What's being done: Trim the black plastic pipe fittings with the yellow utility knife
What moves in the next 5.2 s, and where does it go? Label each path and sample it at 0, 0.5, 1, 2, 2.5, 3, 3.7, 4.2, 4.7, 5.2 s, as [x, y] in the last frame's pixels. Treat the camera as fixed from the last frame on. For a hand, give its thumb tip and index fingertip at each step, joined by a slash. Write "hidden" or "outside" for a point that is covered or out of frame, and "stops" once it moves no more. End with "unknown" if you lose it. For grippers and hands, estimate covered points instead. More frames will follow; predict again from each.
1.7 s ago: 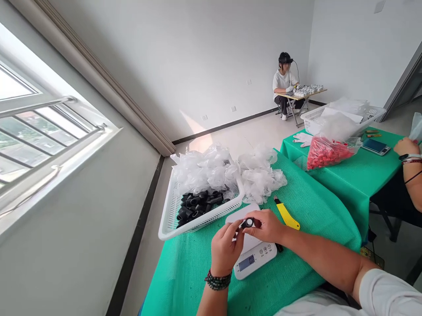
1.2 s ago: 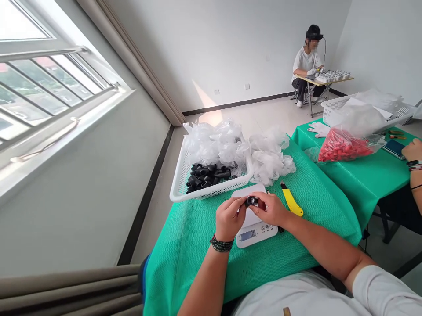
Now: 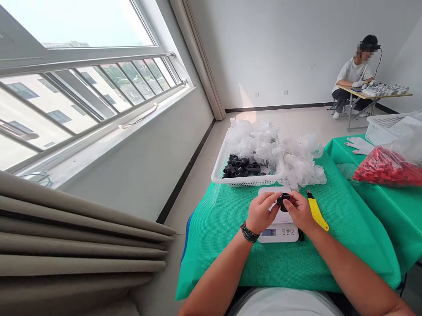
black plastic pipe fitting: [284, 201] [285, 201] [278, 194] [278, 194] [279, 196] stops
right hand: [283, 200]/[283, 203] [289, 193]/[293, 207] [285, 195]/[281, 188] [283, 196]/[283, 194] [283, 197]/[286, 198] [283, 197]/[286, 196] [284, 197]/[286, 199] [284, 198]/[286, 199] [286, 197]/[287, 198] [287, 195]/[288, 197]

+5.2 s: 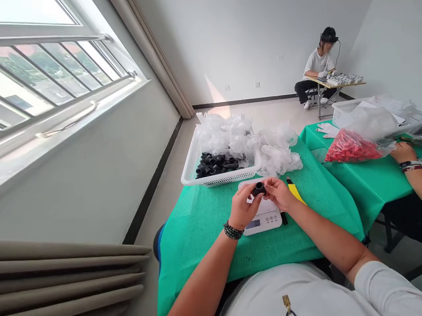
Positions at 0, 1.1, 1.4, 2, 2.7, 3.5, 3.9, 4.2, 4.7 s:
right hand: [264, 185]/[266, 188] [261, 189]/[260, 182] [261, 190]/[261, 181] [265, 185]/[261, 182] [269, 180]/[264, 183] [270, 179]/[264, 186] stops

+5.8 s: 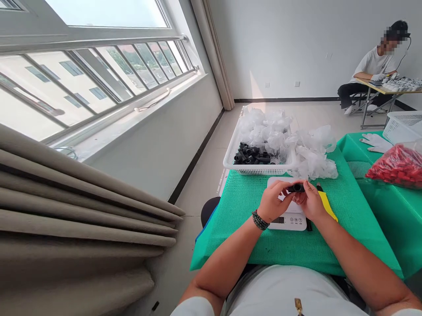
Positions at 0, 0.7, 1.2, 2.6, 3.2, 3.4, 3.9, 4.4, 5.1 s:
left hand: [293, 192]/[294, 187] [294, 194]/[294, 187] [293, 193]/[294, 187] [296, 202]/[301, 185] [295, 201]/[301, 184] [295, 201]/[302, 184] [292, 193]/[299, 182] [292, 190]/[292, 183] [293, 191]/[293, 182]

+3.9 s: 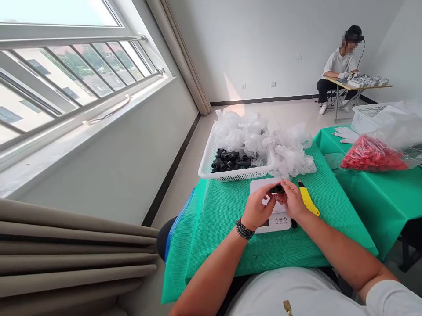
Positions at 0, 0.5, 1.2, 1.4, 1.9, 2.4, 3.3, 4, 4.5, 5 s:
left hand: [274, 195]/[279, 183] [273, 192]/[272, 185] [274, 193]/[273, 184] [273, 193]/[272, 183] [273, 192]/[271, 181] [273, 191]/[268, 179] [273, 189]/[268, 188] stops
right hand: [280, 181]/[276, 187] [279, 182]/[274, 187] [282, 181]/[273, 185] [281, 181]/[272, 184] [279, 184]/[269, 184] [277, 185]/[267, 182] [275, 187]/[269, 183] [275, 188]/[272, 185] stops

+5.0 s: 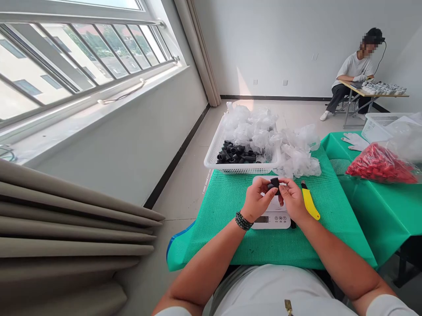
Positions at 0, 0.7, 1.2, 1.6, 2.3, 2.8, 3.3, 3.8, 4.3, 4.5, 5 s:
left hand: [277, 188]/[271, 188] [278, 189]/[272, 188] [279, 189]/[272, 188] [279, 190]/[272, 188] [280, 192]/[272, 192] [279, 191]/[271, 191] [275, 185]/[269, 187] [275, 184]/[272, 189] [275, 184]/[273, 190] [274, 183]/[274, 190] [272, 181]/[276, 190]

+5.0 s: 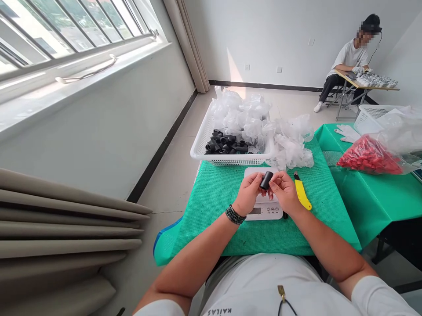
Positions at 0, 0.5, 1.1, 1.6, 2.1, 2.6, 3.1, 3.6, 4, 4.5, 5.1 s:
black plastic pipe fitting: [266, 181] [266, 183] [265, 186] [262, 187] [250, 182] [255, 182] [256, 175] [255, 176] [255, 177] [259, 184] [260, 186]
yellow utility knife: [302, 193] [302, 193] [302, 193] [302, 193] [302, 193] [301, 194] [300, 173] [278, 181] [277, 186] [274, 194] [277, 192]
left hand: [264, 173]/[268, 182] [262, 174]/[272, 173] [267, 177]/[275, 179] [266, 175]/[271, 180] [244, 170]/[258, 176] [258, 177]/[264, 172] [251, 170]/[259, 168] [253, 168]/[261, 174] [252, 167]/[262, 173] [254, 166]/[256, 185] [258, 169]/[259, 188]
right hand: [270, 181]/[272, 182] [269, 183]/[270, 183] [266, 186]/[267, 189] [265, 186]/[266, 192] [290, 184]/[300, 190] [297, 191]/[306, 189] [299, 175]/[297, 164] [276, 185]/[274, 178] [271, 190]/[272, 188] [268, 199]/[271, 197] [268, 196]/[275, 195]

